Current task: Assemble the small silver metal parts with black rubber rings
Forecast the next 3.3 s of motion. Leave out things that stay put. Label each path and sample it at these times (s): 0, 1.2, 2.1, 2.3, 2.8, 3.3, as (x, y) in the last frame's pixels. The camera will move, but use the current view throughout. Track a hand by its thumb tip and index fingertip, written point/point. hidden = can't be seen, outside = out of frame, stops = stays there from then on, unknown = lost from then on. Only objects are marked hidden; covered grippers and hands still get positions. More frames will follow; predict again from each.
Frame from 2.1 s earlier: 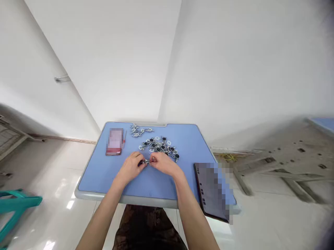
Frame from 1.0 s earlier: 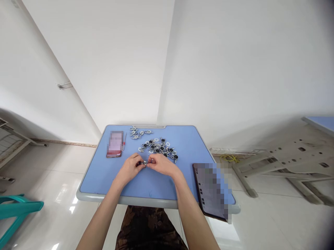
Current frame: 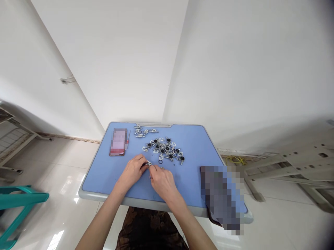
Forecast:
small silver metal part with black ring: (148, 164) (153, 177) (154, 178) (155, 174) (157, 171) (157, 170)
small red-handled screwdriver: hidden (161, 186) (160, 186) (161, 180) (164, 177) (164, 175)
left hand: (147, 164)/(148, 166) (151, 180)/(156, 171) (152, 178)/(155, 176) (153, 174)/(157, 172) (155, 171)/(158, 169) (156, 170)/(158, 169)
right hand: (154, 172)/(151, 172) (162, 183)/(160, 187) (162, 182)/(161, 188) (164, 178)/(162, 182) (166, 175)/(163, 178) (164, 174)/(162, 172)

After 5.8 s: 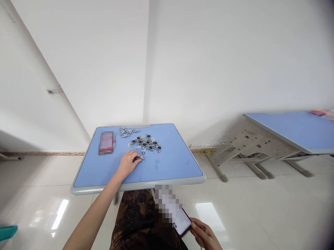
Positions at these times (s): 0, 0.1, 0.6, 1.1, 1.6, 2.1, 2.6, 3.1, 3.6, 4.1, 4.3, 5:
black smartphone: (174, 210) (167, 203) (161, 192) hidden hidden hidden hidden hidden hidden hidden hidden hidden
small red-handled screwdriver: hidden (189, 232) (172, 207) (159, 181) (147, 158) (147, 159) (148, 160) (148, 160) (148, 160) (148, 161) (149, 161) (150, 154)
right hand: (190, 220)/(188, 225) (179, 209)/(176, 212) (168, 187)/(170, 193) (171, 205)/(173, 215) (146, 159)/(146, 160) (148, 159)/(147, 161) (147, 160)/(147, 161) (147, 160)/(147, 161) (147, 160)/(147, 162) (147, 160)/(147, 162) (148, 161)/(148, 163) (144, 156)/(145, 157)

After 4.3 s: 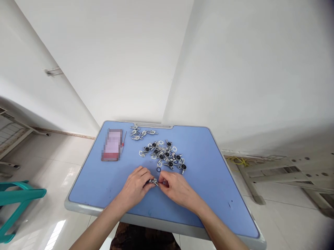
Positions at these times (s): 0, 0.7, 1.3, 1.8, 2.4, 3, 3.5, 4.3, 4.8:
small silver metal part with black ring: (154, 181) (154, 177) (154, 173) (152, 172) stops
small red-handled screwdriver: (163, 183) (167, 175) (169, 173) (170, 172) (171, 172) (171, 173) hidden hidden hidden
left hand: (156, 183)/(154, 182) (153, 178)/(154, 175) (153, 175)/(154, 170) (153, 175)/(154, 170) (152, 174)/(154, 168) (152, 174)/(154, 167) (152, 175)/(154, 168) (153, 175)/(153, 171) (151, 174)/(152, 170)
right hand: (162, 183)/(162, 186) (158, 177)/(159, 179) (156, 173)/(159, 174) (155, 172)/(158, 172) (154, 172)/(158, 172) (155, 172)/(158, 172) (155, 170)/(155, 168) (154, 172)/(159, 175) (153, 171)/(155, 173)

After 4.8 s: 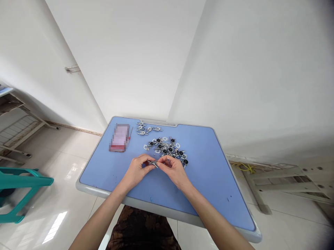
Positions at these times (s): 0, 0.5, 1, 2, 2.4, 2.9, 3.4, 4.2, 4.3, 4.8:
left hand: (155, 165)/(156, 162) (155, 167)/(157, 163) (156, 168)/(157, 166) (151, 165)/(153, 169) (150, 167)/(155, 165) (156, 170)/(158, 167) stops
right hand: (157, 163)/(159, 165) (159, 165)/(158, 167) (158, 172)/(156, 167) (158, 170)/(156, 168) (166, 165)/(164, 164) (168, 165)/(162, 161) (158, 171)/(162, 171) stops

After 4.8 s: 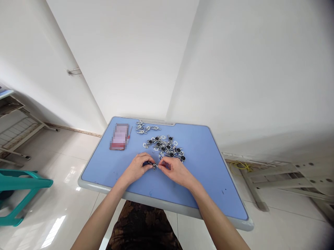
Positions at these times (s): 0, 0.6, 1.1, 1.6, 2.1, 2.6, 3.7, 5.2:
small red-handled screwdriver: (164, 165) (164, 166) (172, 159) (171, 160) (166, 157) (165, 159) (164, 159) (169, 163)
right hand: (159, 166)/(160, 169) (159, 165)/(160, 169) (164, 156)/(163, 160) (175, 145)/(168, 153) (166, 151)/(163, 157) (165, 153)/(163, 159) (164, 153)/(162, 159) (163, 164)/(162, 162)

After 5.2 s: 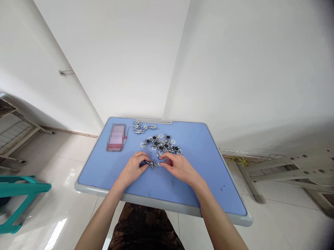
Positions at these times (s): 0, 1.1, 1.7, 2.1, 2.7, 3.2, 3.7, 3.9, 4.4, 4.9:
small red-handled screwdriver: (167, 162) (167, 161) (166, 161) (165, 159) (167, 159) (163, 167) (163, 166) (163, 166) (163, 162) (164, 161)
left hand: (147, 164)/(152, 162) (141, 159)/(148, 158) (140, 146)/(146, 145) (153, 160)/(155, 161) (151, 157)/(150, 161) (147, 153)/(148, 156) (150, 156)/(151, 158) (150, 156)/(151, 159) (149, 157)/(152, 159) (145, 166)/(152, 159)
right hand: (161, 163)/(160, 162) (163, 163)/(161, 158) (164, 162)/(166, 165) (159, 160)/(159, 164) (158, 160)/(158, 163) (157, 168)/(158, 172) (157, 167)/(157, 171) (157, 166)/(156, 170) (157, 163)/(158, 167) (158, 162)/(157, 161)

